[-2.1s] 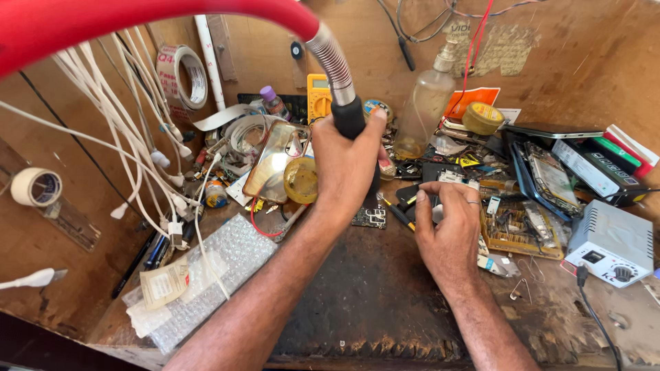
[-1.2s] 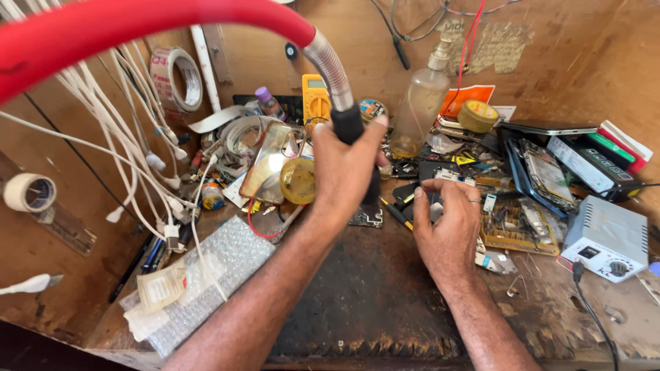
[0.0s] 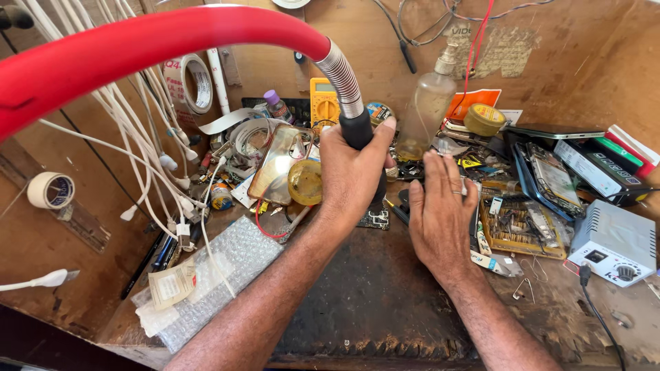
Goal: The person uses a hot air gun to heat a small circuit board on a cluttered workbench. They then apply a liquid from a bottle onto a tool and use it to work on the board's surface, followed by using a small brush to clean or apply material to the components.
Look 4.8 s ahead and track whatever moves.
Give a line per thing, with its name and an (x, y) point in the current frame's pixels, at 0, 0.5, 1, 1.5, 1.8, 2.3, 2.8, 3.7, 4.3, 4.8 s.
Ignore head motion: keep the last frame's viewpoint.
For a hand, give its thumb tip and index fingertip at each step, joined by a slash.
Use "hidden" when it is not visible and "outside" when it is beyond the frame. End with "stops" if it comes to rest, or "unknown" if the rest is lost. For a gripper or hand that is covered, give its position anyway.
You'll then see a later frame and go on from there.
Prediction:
black hot air gun with red hose: (365, 153) (374, 151) (363, 147) (370, 154) (370, 154) (380, 155) (372, 158) (367, 154) (363, 154) (348, 152)
left hand: (391, 122)/(386, 148) (398, 120)/(393, 145) (390, 115)/(390, 139) (396, 125)/(392, 147) (394, 124)/(389, 150) (402, 123)/(397, 145) (395, 126)/(389, 149) (392, 119)/(387, 141) (389, 119)/(386, 145) (373, 116)/(370, 140)
right hand: (416, 185)/(430, 157) (423, 180)/(453, 154) (425, 179)/(456, 154) (428, 178)/(458, 156) (429, 178)/(459, 156) (429, 177)/(459, 157) (431, 177)/(460, 157) (432, 177)/(461, 158) stops

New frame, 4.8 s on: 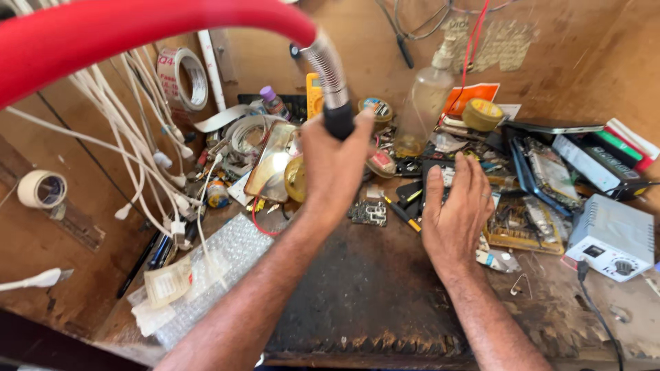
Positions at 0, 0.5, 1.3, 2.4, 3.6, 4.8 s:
black hot air gun with red hose: (345, 147) (355, 149) (362, 148) (369, 138) (362, 139) (361, 137)
left hand: (371, 111)/(369, 135) (373, 120)/(371, 148) (388, 116)/(387, 136) (396, 109)/(393, 133) (389, 108)/(389, 128) (386, 102)/(387, 121)

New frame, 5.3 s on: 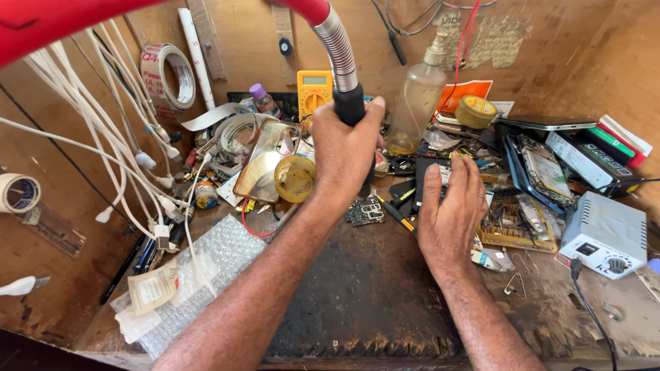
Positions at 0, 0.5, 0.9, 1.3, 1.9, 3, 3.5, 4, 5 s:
black hot air gun with red hose: (356, 135) (358, 139) (370, 141) (368, 135) (365, 137) (350, 142) (354, 144) (362, 143) (362, 141)
left hand: (380, 103)/(381, 118) (383, 106)/(381, 130) (395, 109)/(390, 133) (390, 106)/(387, 128) (389, 108)/(386, 132) (372, 110)/(369, 138) (377, 108)/(376, 135) (384, 109)/(381, 135) (390, 105)/(385, 129)

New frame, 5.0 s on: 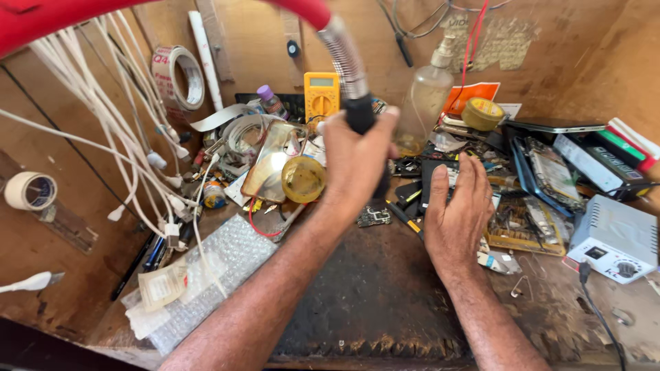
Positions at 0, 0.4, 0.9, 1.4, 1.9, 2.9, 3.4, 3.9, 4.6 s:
black hot air gun with red hose: (368, 141) (381, 143) (372, 145) (369, 140) (384, 140) (361, 144) (366, 141) (364, 149) (324, 231)
left hand: (396, 106)/(391, 130) (402, 107)/(397, 126) (396, 111)/(394, 129) (397, 105)/(393, 130) (408, 108)/(402, 131) (387, 109)/(384, 132) (388, 111)/(383, 135) (390, 113)/(384, 144) (343, 198)/(355, 186)
right hand: (441, 172)/(465, 155) (442, 173)/(465, 156) (441, 172)/(465, 155) (445, 171)/(468, 155) (444, 172)/(465, 155) (443, 171)/(465, 156) (444, 172)/(467, 157) (445, 174)/(467, 157) (459, 249)/(423, 244)

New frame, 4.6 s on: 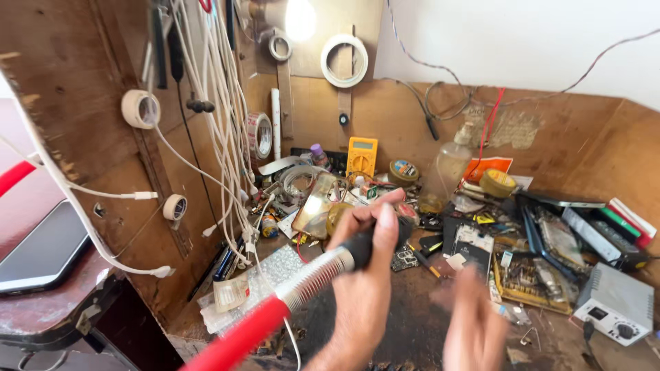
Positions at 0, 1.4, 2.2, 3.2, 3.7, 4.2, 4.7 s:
black hot air gun with red hose: (373, 239) (421, 276) outside (3, 86) (43, 99) (15, 94) (6, 79)
left hand: (388, 218)/(395, 211) outside/(339, 321) outside outside (6, 143)/(5, 112) outside outside
right hand: (467, 269)/(439, 267) (412, 306)/(388, 275) outside outside/(2, 167) outside/(9, 166) (9, 226)/(46, 169) outside/(4, 182)

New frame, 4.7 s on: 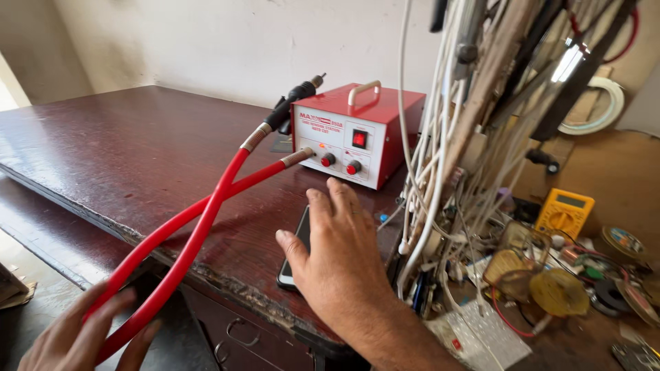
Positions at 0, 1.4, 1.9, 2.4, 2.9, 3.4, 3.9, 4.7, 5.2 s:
right hand: (282, 239)/(317, 190) (348, 323)/(340, 293) (631, 302)/(642, 270) outside outside outside outside outside outside

